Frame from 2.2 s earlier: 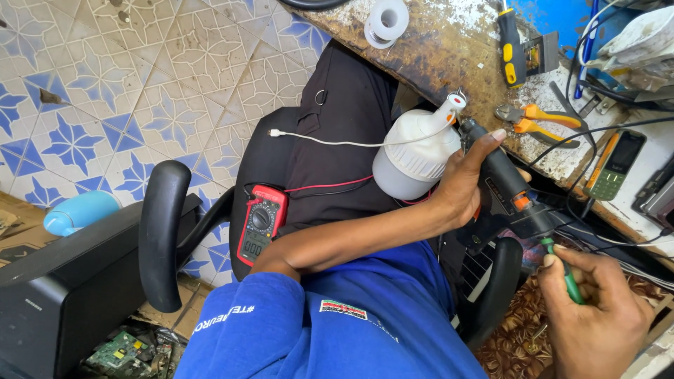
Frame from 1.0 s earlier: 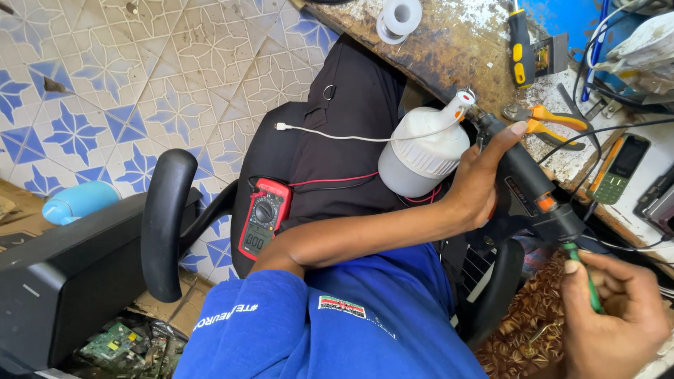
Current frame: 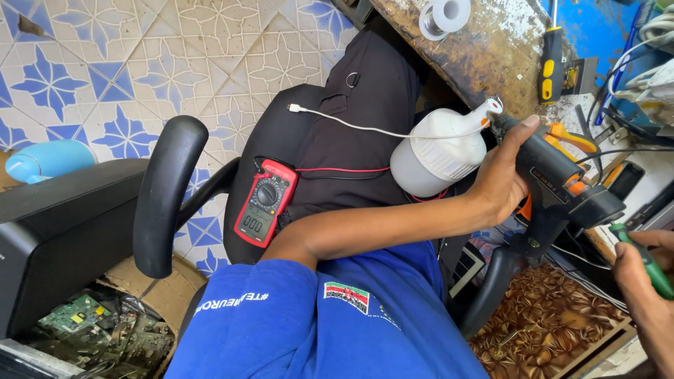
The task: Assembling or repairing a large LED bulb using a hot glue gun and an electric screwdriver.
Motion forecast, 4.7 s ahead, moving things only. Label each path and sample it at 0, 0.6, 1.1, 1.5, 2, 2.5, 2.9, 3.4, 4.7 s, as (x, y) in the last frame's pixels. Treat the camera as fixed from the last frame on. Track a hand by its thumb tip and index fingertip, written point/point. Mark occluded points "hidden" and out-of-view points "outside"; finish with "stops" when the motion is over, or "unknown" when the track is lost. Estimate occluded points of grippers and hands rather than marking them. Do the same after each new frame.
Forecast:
black hot glue gun: (551, 171) (553, 172) (552, 176) (554, 188) (636, 283) (570, 277) (541, 254) (502, 209) (500, 207)
green precision screwdriver: (645, 260) (647, 263) (640, 268) (635, 277) (559, 294) (502, 307) (507, 330) (533, 326) (490, 276)
left hand: (532, 120)/(548, 128) (534, 123)/(553, 131) (535, 126)/(556, 136) (543, 138)/(551, 153) (651, 319)/(657, 291) (612, 295)/(605, 261) (566, 226)/(565, 218) (501, 160)/(513, 170) (507, 169)/(508, 160)
right hand: (625, 247)/(629, 243) (631, 247)/(634, 241) (618, 254)/(628, 250) (615, 265)/(625, 258) (549, 304)/(540, 307) (519, 312)/(508, 279) (516, 296)/(512, 266) (526, 330)/(527, 298) (508, 278)/(475, 288)

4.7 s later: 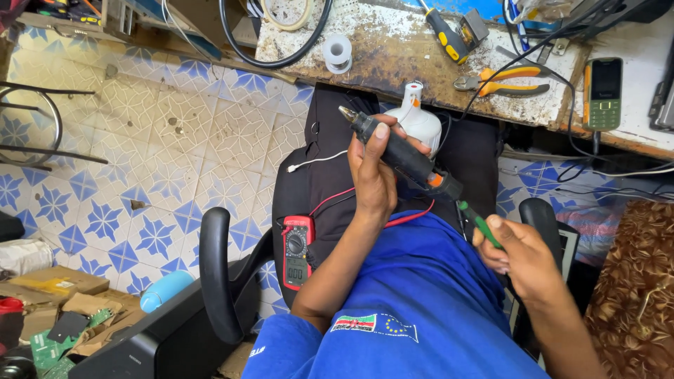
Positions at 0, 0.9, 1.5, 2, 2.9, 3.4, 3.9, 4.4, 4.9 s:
black hot glue gun: (405, 158) (402, 159) (403, 158) (402, 157) (398, 163) (336, 144) (375, 165) (374, 158) (375, 158)
green precision screwdriver: (480, 224) (477, 231) (476, 217) (484, 224) (472, 238) (497, 229) (476, 222) (443, 203) (456, 202)
left hand: (384, 129)/(392, 123) (377, 127)/(389, 127) (373, 127)/(387, 125) (375, 126)/(388, 124) (376, 132)/(388, 130) (299, 116)/(319, 116) (346, 121)/(365, 131) (343, 125)/(363, 132) (343, 126)/(363, 130)
right hand: (493, 218)/(476, 242) (484, 222)/(480, 257) (488, 223)/(484, 237) (476, 229)/(483, 227) (481, 231)/(467, 264) (493, 241)/(494, 223) (483, 239)/(469, 205) (445, 216)/(436, 189) (451, 208)/(444, 191)

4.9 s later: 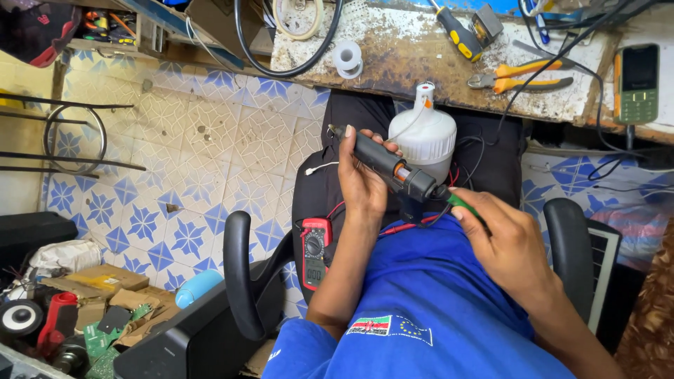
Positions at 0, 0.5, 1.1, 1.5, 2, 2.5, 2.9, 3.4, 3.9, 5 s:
black hot glue gun: (382, 161) (379, 161) (378, 160) (377, 163) (376, 164) (382, 168) (384, 171) (388, 181) stops
green precision screwdriver: (460, 204) (486, 182) (486, 182) (474, 163) (459, 165) (502, 172) (505, 180) (414, 54) (411, 39) (411, 39)
left hand: (350, 131)/(370, 134) (345, 130)/(363, 137) (346, 129)/(364, 136) (348, 131)/(366, 136) (348, 133)/(365, 136) (354, 136)/(372, 139) (356, 138)/(374, 143) (363, 144)/(381, 150) (358, 143)/(375, 151) (360, 148)/(377, 156)
right hand: (458, 210)/(451, 193) (477, 187)/(478, 169) (473, 185)/(475, 169) (471, 175)/(469, 146) (454, 172)/(452, 153) (492, 181)/(484, 190) (481, 182)/(482, 179) (400, 83)/(405, 52) (492, 119)/(488, 109) (593, 62)/(607, 60)

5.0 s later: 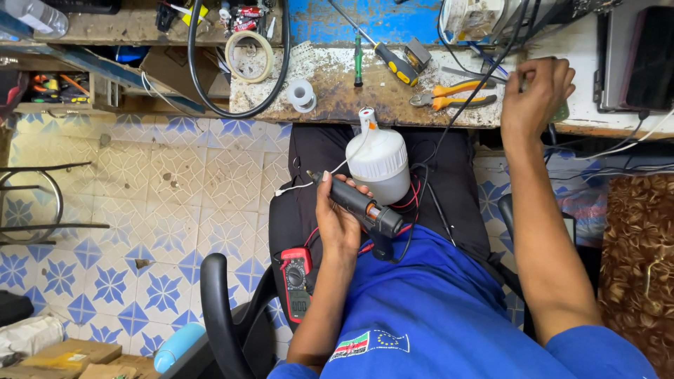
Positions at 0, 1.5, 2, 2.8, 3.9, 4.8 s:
black hot glue gun: (356, 202) (355, 202) (351, 201) (362, 206) (407, 183) (414, 160)
metal tweezers: (469, 75) (484, 96) (490, 182) (401, 252) (470, 233) (474, 204)
left hand: (326, 173)/(343, 179) (323, 173)/(340, 178) (315, 172)/(340, 176) (336, 176)/(364, 180) (386, 148)/(397, 158) (395, 129)/(400, 136)
right hand: (513, 75)/(523, 72) (474, 83)/(467, 71) (586, 228)/(557, 203) (444, 311)/(420, 281) (473, 240)/(474, 233) (469, 210)/(478, 211)

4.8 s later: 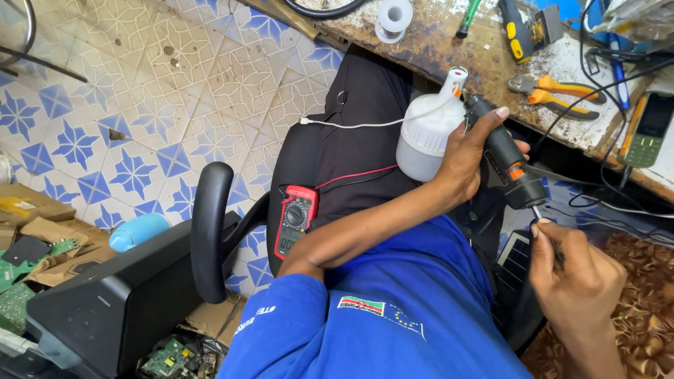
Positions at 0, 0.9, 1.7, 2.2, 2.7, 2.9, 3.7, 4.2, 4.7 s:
black hot glue gun: (503, 154) (510, 149) (504, 152) (507, 148) (512, 142) (511, 142) (513, 139) (514, 138) (519, 139)
metal tweezers: (543, 225) (569, 228) (565, 213) (562, 205) (565, 198) (565, 197) (568, 190) (571, 190) (576, 189)
left hand: (507, 111)/(496, 120) (513, 104)/(503, 109) (500, 102)/(509, 121) (500, 99)/(499, 117) (502, 94)/(499, 110) (501, 95)/(493, 109) (500, 92)/(497, 107) (502, 93)/(493, 110) (499, 94)/(491, 107)
right hand: (539, 231)/(549, 235) (556, 218)/(570, 210) (571, 222)/(569, 212) (570, 216)/(566, 208) (571, 211)/(569, 197) (572, 212)/(570, 197) (573, 202)/(573, 190) (575, 199)/(574, 189) (579, 201)/(578, 188)

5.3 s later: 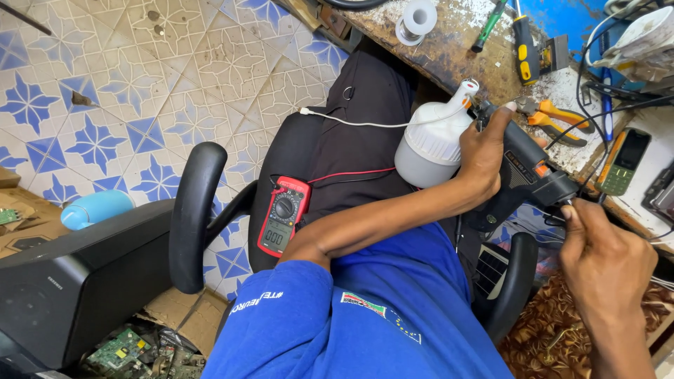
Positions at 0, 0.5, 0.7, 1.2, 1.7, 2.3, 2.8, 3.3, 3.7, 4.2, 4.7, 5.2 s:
black hot glue gun: (523, 152) (526, 147) (526, 146) (526, 144) (527, 144) (528, 145) (527, 144) (524, 148) (523, 158) (536, 195) (529, 212) (485, 226)
metal tweezers: (571, 203) (577, 196) (578, 195) (580, 193) (582, 190) (582, 192) (580, 192) (575, 194) (571, 207) (553, 230) (535, 253) (517, 277)
left hand: (512, 107)/(500, 121) (513, 101)/(501, 116) (513, 101)/(502, 115) (511, 100)/(501, 113) (510, 100)/(500, 111) (513, 103)/(508, 115) (511, 101)/(500, 113) (508, 104)/(496, 117) (510, 115)/(499, 124) (555, 146)/(536, 157) (543, 214)/(544, 182) (490, 225)/(494, 185)
right hand: (576, 215)/(575, 206) (583, 207)/(580, 202) (583, 204)/(582, 198) (585, 202)/(585, 191) (583, 199)/(586, 193) (584, 201)/(587, 194) (581, 200)/(584, 192) (587, 202)/(581, 196) (578, 217)/(574, 212) (549, 251)/(539, 254) (523, 261)/(511, 268) (505, 267)/(513, 263)

